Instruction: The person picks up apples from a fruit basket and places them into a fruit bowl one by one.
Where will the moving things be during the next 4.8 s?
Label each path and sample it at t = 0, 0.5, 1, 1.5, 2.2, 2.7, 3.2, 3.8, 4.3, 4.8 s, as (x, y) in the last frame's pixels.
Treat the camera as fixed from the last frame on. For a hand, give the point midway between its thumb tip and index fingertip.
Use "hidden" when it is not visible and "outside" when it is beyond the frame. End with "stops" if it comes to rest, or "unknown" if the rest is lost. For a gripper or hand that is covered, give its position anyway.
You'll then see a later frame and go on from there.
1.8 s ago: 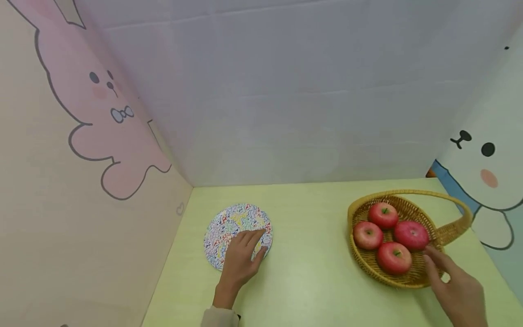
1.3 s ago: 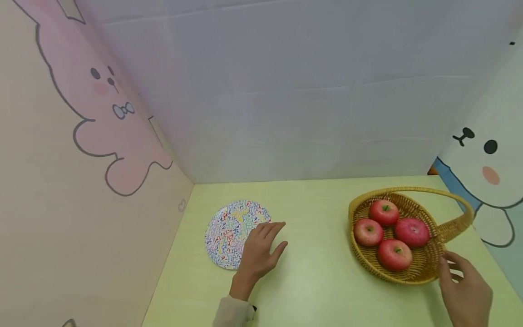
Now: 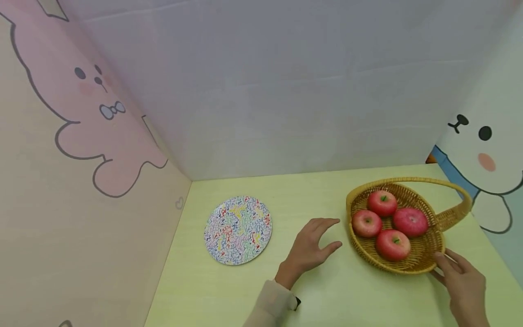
left hand: (339, 232) (361, 233) (378, 235) (386, 238) (392, 248) (399, 244) (404, 245) (404, 245) (407, 243) (405, 236)

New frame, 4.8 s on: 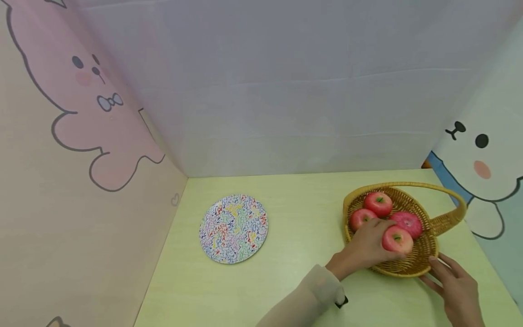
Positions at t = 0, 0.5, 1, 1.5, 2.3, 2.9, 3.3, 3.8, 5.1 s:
red-yellow apple: (397, 242) (394, 244) (380, 246) (354, 235) (311, 222) (287, 213) (269, 211) (248, 208) (214, 211)
left hand: (401, 239) (400, 241) (385, 242) (359, 233) (313, 219) (287, 210) (267, 208) (247, 204) (210, 207)

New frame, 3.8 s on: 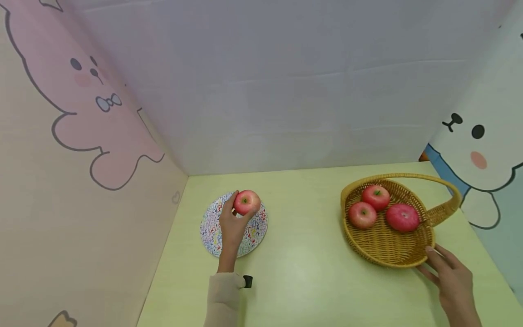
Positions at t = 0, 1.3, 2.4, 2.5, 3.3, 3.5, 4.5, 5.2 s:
red-yellow apple: (247, 203) (213, 208) (216, 212) stops
left hand: (246, 200) (210, 204) (212, 208) (212, 208) (214, 207) (214, 207) (209, 205) (228, 204)

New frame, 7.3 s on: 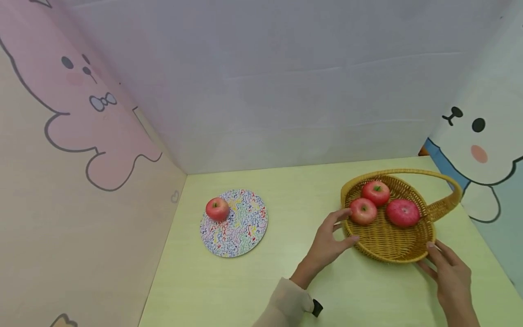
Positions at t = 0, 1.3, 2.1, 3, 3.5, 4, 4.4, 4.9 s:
dark pink apple: (403, 213) (403, 213) (405, 212) (408, 215) (409, 215) (411, 220) (412, 226) (397, 228)
left hand: (354, 223) (398, 219) (404, 212) (408, 213) (410, 213) (414, 219) (415, 225) (403, 227)

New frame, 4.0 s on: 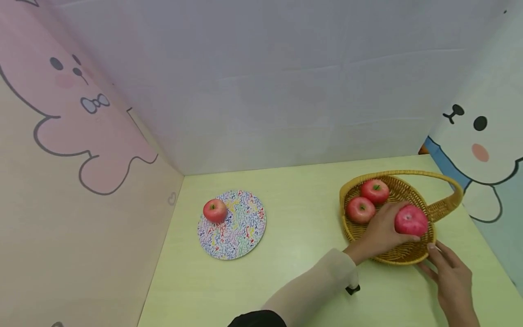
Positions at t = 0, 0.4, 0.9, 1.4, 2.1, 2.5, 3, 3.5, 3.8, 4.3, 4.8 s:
dark pink apple: (411, 222) (413, 228) (397, 231) (379, 228) (339, 213) (315, 206) (288, 203) (260, 203) (249, 202) (242, 198) (241, 200)
left hand: (414, 220) (416, 226) (403, 230) (383, 228) (342, 211) (317, 204) (289, 201) (259, 201) (247, 199) (240, 196) (239, 197)

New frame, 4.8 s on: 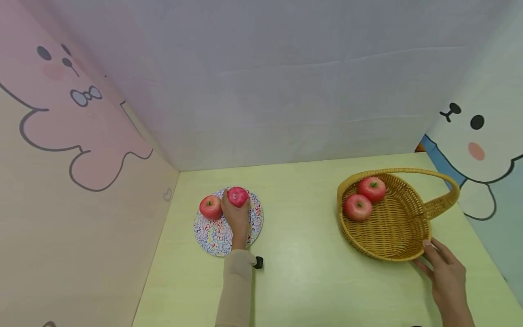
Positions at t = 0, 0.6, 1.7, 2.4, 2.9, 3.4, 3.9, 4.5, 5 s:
left hand: (236, 194) (235, 195) (234, 197) (264, 201) (290, 207) (329, 219) (351, 224) (368, 218) (369, 213)

